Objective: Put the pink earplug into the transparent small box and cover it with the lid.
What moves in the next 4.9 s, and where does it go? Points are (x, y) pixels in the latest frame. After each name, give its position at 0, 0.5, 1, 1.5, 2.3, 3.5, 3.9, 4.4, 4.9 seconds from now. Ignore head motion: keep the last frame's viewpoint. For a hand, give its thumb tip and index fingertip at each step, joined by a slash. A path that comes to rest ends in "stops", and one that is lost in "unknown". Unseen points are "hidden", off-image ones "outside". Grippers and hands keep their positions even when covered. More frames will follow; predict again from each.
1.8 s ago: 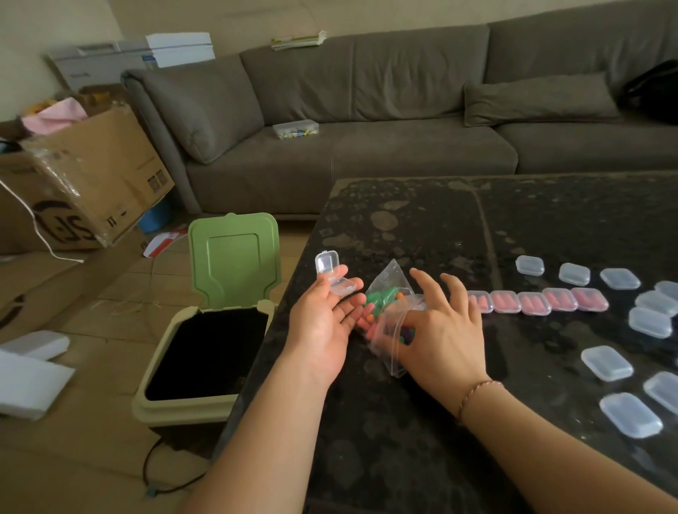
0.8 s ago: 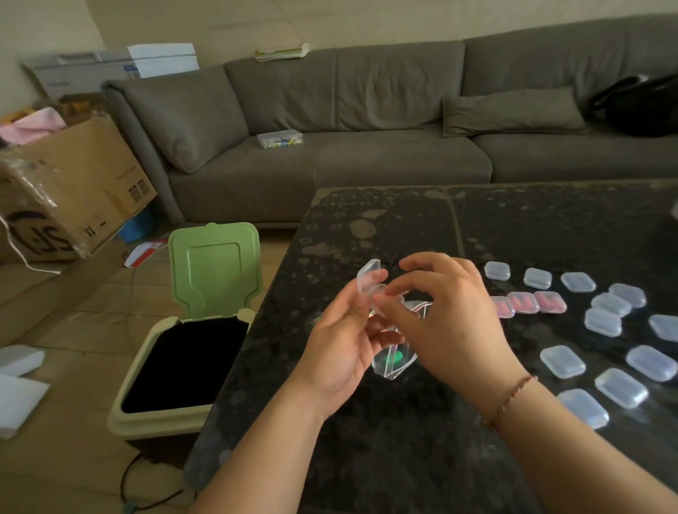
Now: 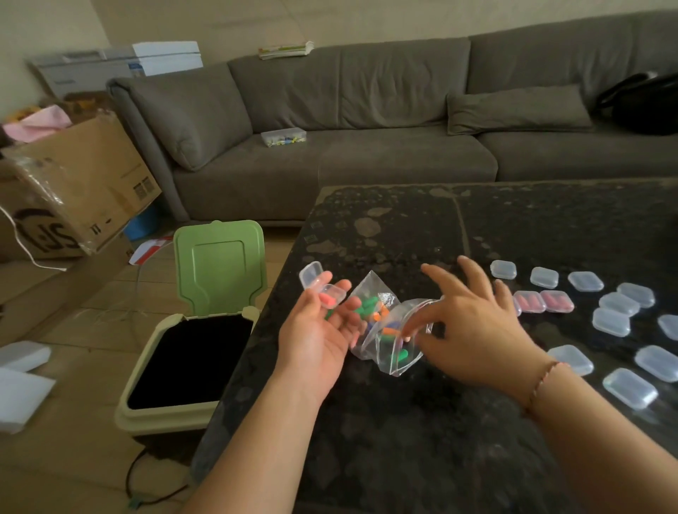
small transparent hinged box: (323, 287) (302, 296) (307, 299) (309, 301) (314, 290) (384, 301) (380, 299) (373, 310) (458, 311)
clear zip bag of earplugs: (383, 323) (364, 320) (362, 320) (364, 319) (377, 319) (380, 307) stops
pink foam earplug: (327, 300) (313, 301) (322, 304) (324, 306) (322, 301) (387, 309) (379, 311) (369, 313) hidden
pink foam earplug: hidden hidden hidden hidden (408, 328) (398, 307) (400, 314) (379, 310) hidden
left hand: (339, 298)/(340, 273) (318, 301)/(321, 286) (321, 303)/(326, 291) (315, 300)/(329, 292) (320, 291)/(333, 279) (373, 298)/(402, 285) (373, 297)/(403, 286) (380, 292)/(393, 287) (453, 309)/(423, 263)
right hand: (408, 329)/(395, 329) (361, 343)/(367, 334) (349, 339)/(362, 321) (349, 338)/(364, 316) (397, 337)/(400, 325) (390, 307)/(393, 304) (388, 316)/(381, 311) (424, 300)/(405, 291) (442, 346)/(443, 327)

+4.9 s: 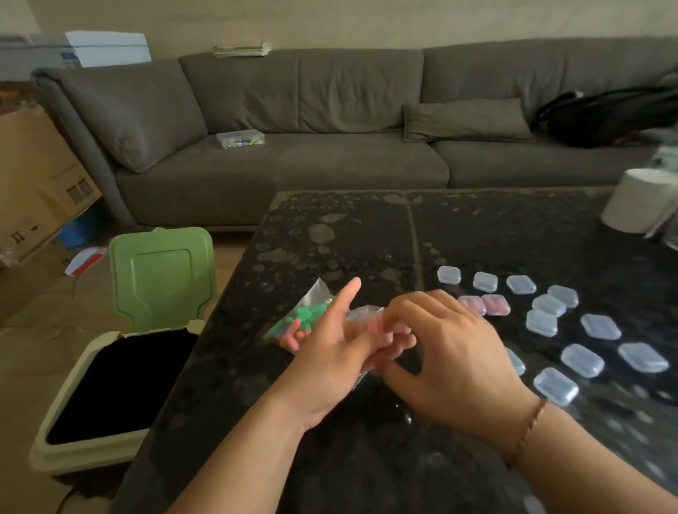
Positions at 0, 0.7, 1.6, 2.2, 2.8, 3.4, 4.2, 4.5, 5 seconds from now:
small transparent hinged box: (382, 329) (513, 290) (520, 307) stops
small transparent hinged box: (541, 323) (541, 323) (542, 330) (407, 332) (378, 320) (376, 303) (368, 312) (370, 316) (320, 305)
left hand: (393, 320)/(367, 273) (386, 301)/(399, 286) (375, 291)/(389, 280) (394, 315)/(415, 310) (368, 313)/(387, 300) (358, 288)/(396, 288) (374, 312)/(373, 300) (379, 320)/(376, 305) (328, 294)/(344, 286)
right hand: (382, 358)/(383, 338) (511, 295)/(513, 278) (528, 338)/(527, 312) (410, 347)/(399, 309) (397, 319)/(398, 328) (385, 308)/(368, 284) (389, 310)/(393, 312) (388, 312)/(395, 316) (378, 311)/(387, 307)

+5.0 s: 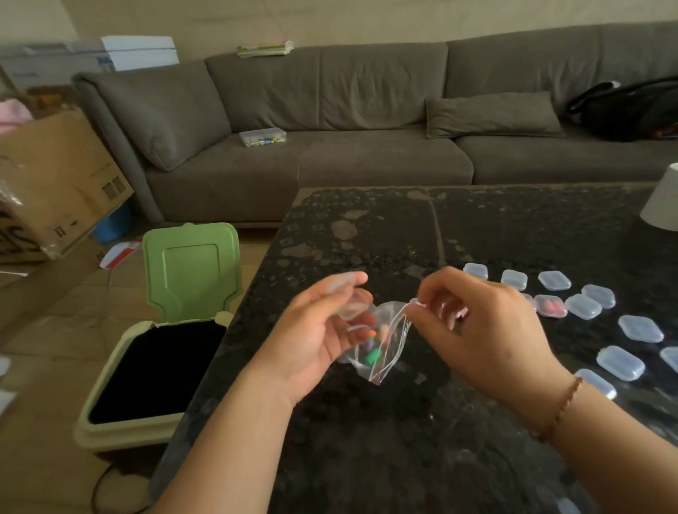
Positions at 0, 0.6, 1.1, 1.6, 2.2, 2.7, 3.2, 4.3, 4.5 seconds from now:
small transparent hinged box: (349, 298) (283, 301) (296, 313) (305, 321) (307, 322) (311, 326) (310, 311) (290, 303) (289, 308)
clear zip bag of earplugs: (373, 339) (373, 339) (331, 325) (329, 323) (336, 323) (348, 322) (356, 328) stops
pink foam earplug: hidden hidden hidden hidden hidden hidden (401, 265) (288, 315) (289, 319)
left hand: (356, 288)/(371, 281) (309, 311)/(294, 289) (318, 329)/(310, 307) (321, 338)/(321, 317) (324, 337)/(324, 319) (328, 338)/(326, 323) (312, 280)/(326, 293) (265, 275)/(305, 284) (265, 279)/(304, 290)
right hand: (407, 305)/(416, 301) (371, 343)/(373, 340) (337, 337)/(350, 330) (319, 335)/(339, 318) (327, 338)/(343, 314) (342, 337)/(352, 314) (397, 274)/(388, 262) (377, 342)/(374, 343) (353, 343)/(352, 339)

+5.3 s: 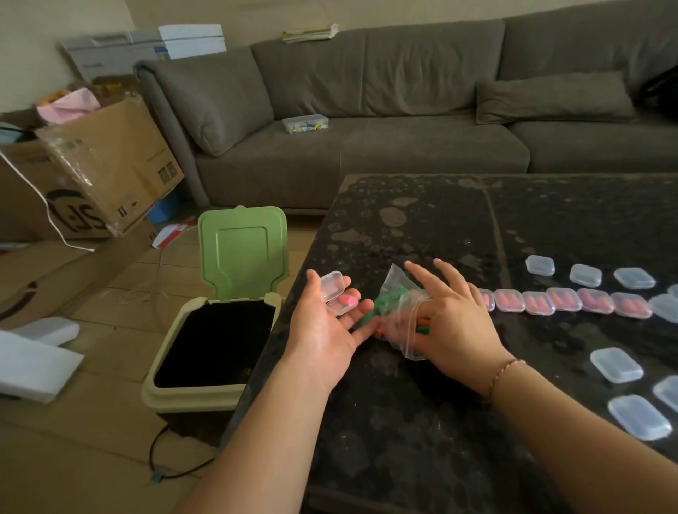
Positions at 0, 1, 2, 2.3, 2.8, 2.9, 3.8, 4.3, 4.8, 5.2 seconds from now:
small transparent hinged box: (338, 294) (362, 285) (400, 296) (416, 313) (515, 300) (508, 316) (486, 320) stops
small transparent hinged box: (617, 365) (617, 365) (617, 365) (617, 365) (616, 364) (616, 364) (615, 362) (515, 306) (441, 302) (437, 300)
clear zip bag of earplugs: (400, 313) (430, 316) stops
pink foam earplug: (347, 300) (361, 299) hidden hidden hidden hidden (481, 321) hidden hidden hidden
pink foam earplug: hidden (447, 269) hidden hidden hidden hidden (488, 322) hidden hidden hidden
left hand: (316, 268)/(354, 281) (346, 264)/(382, 272) (407, 287)/(408, 267) (431, 307)/(413, 252) (408, 282)/(409, 272) (397, 285)/(400, 274) (396, 312)/(401, 287) (486, 296)/(510, 314) (422, 284)/(452, 279) (418, 286)/(441, 286)
right hand: (386, 331)/(398, 322) (447, 275)/(458, 275) (409, 325)/(422, 278) (431, 339)/(409, 275) (498, 292)/(510, 290) (491, 302)/(505, 311) (591, 360)/(595, 349) (505, 304)/(486, 260) (466, 290)/(461, 279) (448, 311)/(455, 314)

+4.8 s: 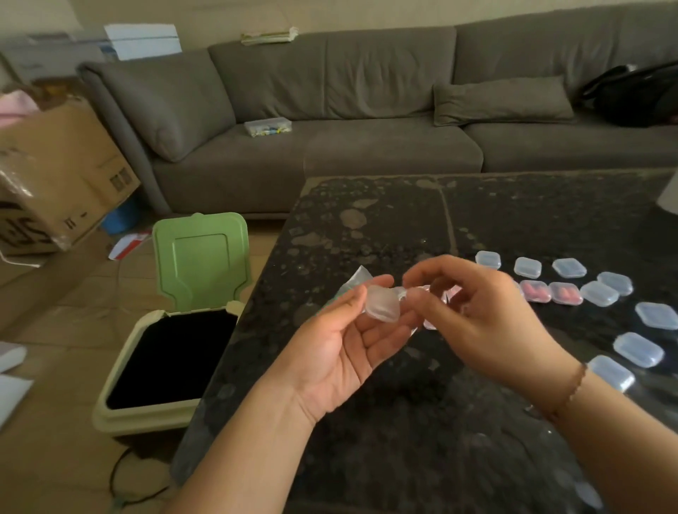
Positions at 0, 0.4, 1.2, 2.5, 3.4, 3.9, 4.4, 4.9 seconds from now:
small transparent hinged box: (382, 303) (379, 301) (374, 309) (326, 303) (366, 296) (329, 286) (314, 289) (300, 300)
clear zip bag of earplugs: (358, 288) (358, 288) (358, 288) (358, 288) (358, 288) (358, 288) (358, 288) (364, 320)
pale orange foam earplug: hidden hidden hidden (405, 349) (373, 304) (335, 296) (318, 299) (308, 310)
left hand: (367, 285)/(398, 279) (363, 288)/(390, 286) (368, 309)/(396, 289) (335, 284)/(336, 278) (366, 270)/(392, 286) (320, 258)/(351, 272) (301, 263)/(326, 269) (285, 275)/(312, 280)
right hand: (408, 290)/(403, 279) (392, 311)/(398, 313) (407, 291)/(399, 274) (403, 330)/(399, 313) (367, 306)/(377, 307) (426, 307)/(429, 322) (394, 348)/(377, 340) (377, 323)/(381, 325)

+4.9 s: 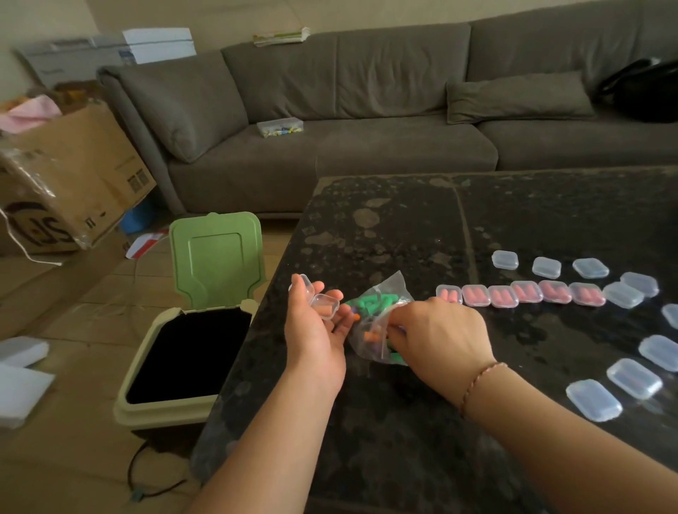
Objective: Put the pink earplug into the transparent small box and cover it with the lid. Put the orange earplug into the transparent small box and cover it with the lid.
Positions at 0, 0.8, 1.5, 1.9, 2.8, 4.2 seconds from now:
small transparent hinged box: (317, 299) (322, 302) (325, 302) (344, 290) (388, 307) (485, 315)
clear zip bag of earplugs: (379, 319) (374, 319) (376, 317) (407, 332) stops
pale orange foam earplug: (323, 308) (328, 308) (330, 309) (343, 306) hidden hidden
left hand: (300, 273)/(327, 279) (302, 274)/(333, 288) (305, 272)/(338, 287) (329, 259)/(371, 283) (405, 319)/(406, 281) (407, 256)/(414, 255)
right hand: (393, 323)/(396, 324) (372, 315)/(387, 317) (369, 320)/(384, 313) (406, 296)/(413, 293) (438, 266)/(414, 254) (492, 319)/(476, 312)

